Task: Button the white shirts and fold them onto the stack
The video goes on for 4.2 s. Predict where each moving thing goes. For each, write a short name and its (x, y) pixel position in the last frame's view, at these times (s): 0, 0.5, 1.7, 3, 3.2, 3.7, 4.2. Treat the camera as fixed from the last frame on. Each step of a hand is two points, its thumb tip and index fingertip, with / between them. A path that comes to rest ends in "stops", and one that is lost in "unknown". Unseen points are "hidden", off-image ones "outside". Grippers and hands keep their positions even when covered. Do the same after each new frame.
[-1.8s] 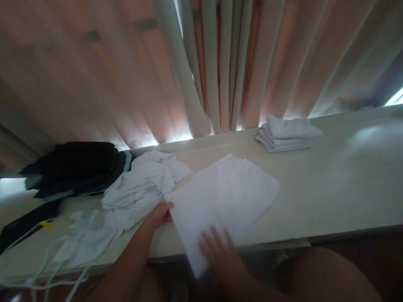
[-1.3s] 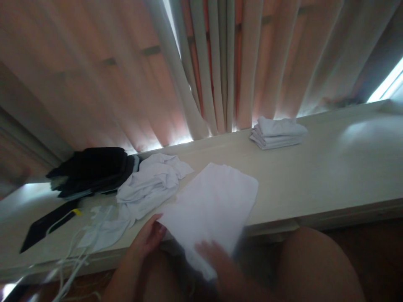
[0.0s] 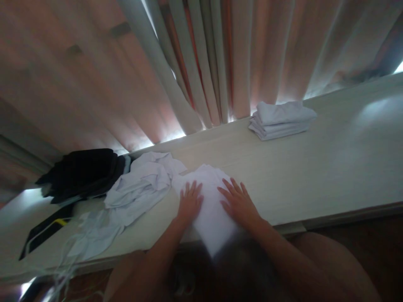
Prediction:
white shirt: (213, 208) (213, 209) (215, 223) (206, 192) (207, 191) (209, 190) (216, 195)
left hand: (200, 197)/(200, 186) (192, 188)/(190, 178) (186, 238)/(198, 226) (197, 192)/(199, 182) (198, 191)/(196, 180) (197, 191)/(193, 181) (204, 199)/(198, 189)
right hand: (227, 201)/(221, 189) (221, 199)/(216, 185) (256, 233)/(226, 222) (212, 194)/(210, 180) (213, 194)/(217, 179) (223, 185)/(222, 175) (228, 213)/(226, 213)

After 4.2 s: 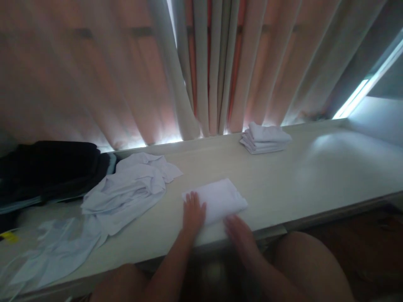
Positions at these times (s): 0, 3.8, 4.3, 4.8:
white shirt: (215, 200) (267, 129) stops
left hand: (204, 203)/(196, 194) (209, 210)/(206, 204) (207, 213)/(210, 199) (208, 208)/(207, 198)
right hand: (233, 215)/(227, 216) (245, 135)/(246, 129) (245, 163)/(240, 157) (232, 214)/(235, 201)

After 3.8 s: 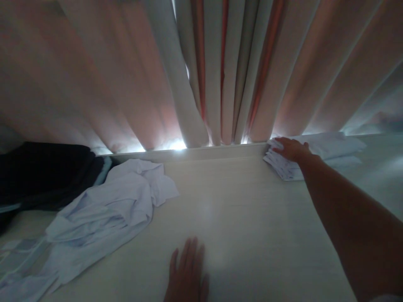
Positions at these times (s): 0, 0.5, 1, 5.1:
white shirt: (101, 220) (101, 220) (101, 220) (206, 233)
left hand: (200, 269)/(197, 256) (198, 271)/(205, 248) (198, 271)/(200, 248) (113, 280)/(124, 261)
right hand: (272, 150)/(275, 140) (268, 200)/(260, 187) (236, 293)/(243, 266) (242, 252)/(242, 242)

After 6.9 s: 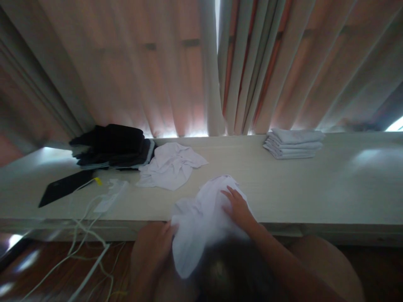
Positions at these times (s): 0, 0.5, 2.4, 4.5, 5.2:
white shirt: (205, 216) (223, 236) (231, 243) (224, 227) (224, 221)
right hand: (224, 205)/(223, 192) (230, 209)/(230, 207) (263, 230)/(258, 220) (240, 197)/(241, 212) (228, 194)/(230, 201)

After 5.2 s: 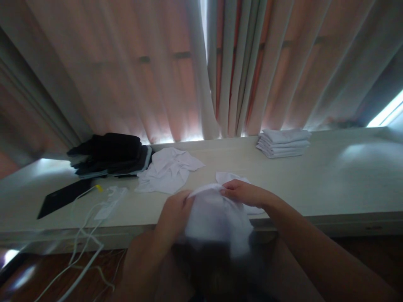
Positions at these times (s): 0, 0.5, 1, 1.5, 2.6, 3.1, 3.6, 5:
white shirt: (217, 216) (211, 209) (223, 220) (218, 220) (210, 183) (215, 173) (212, 183) (205, 202)
left hand: (194, 195)/(198, 203) (196, 175)/(192, 185) unknown
right hand: (220, 192)/(223, 199) (221, 187)/(224, 195) (232, 226)/(231, 226) (243, 233)/(238, 238) (239, 155)/(235, 155) (250, 137)/(251, 126) (249, 159)/(243, 162) (211, 211)/(213, 192)

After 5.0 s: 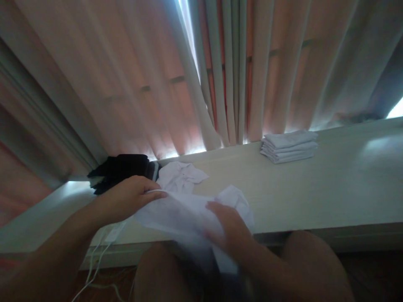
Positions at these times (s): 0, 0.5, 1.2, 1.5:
right hand: (207, 230)/(208, 210) (201, 237)/(198, 237) (223, 219)/(219, 209) (218, 216)/(216, 213)

